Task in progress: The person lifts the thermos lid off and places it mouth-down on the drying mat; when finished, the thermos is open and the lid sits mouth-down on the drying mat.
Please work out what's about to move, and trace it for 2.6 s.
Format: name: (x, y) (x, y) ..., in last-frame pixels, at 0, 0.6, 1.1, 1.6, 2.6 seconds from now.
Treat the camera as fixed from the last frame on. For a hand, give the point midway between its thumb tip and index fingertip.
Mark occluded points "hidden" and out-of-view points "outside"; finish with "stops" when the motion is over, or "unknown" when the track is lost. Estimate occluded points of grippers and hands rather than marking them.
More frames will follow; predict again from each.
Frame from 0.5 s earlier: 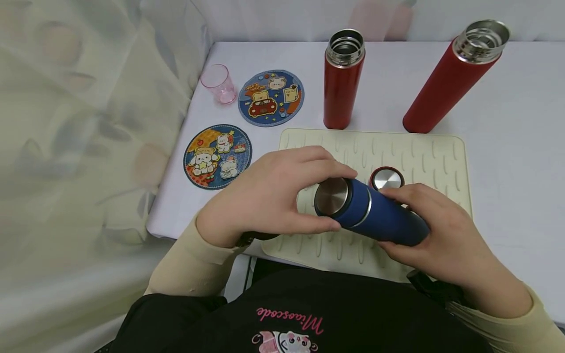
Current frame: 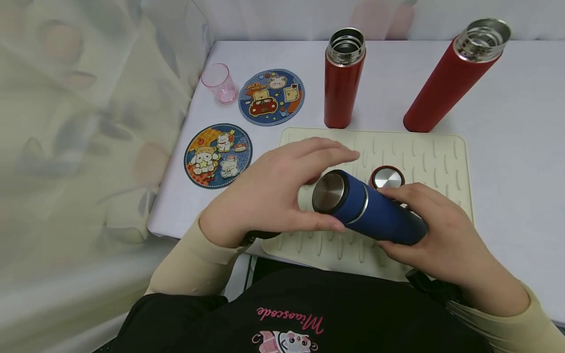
left hand: (345, 198) (338, 205) (343, 196) (333, 200) (343, 193)

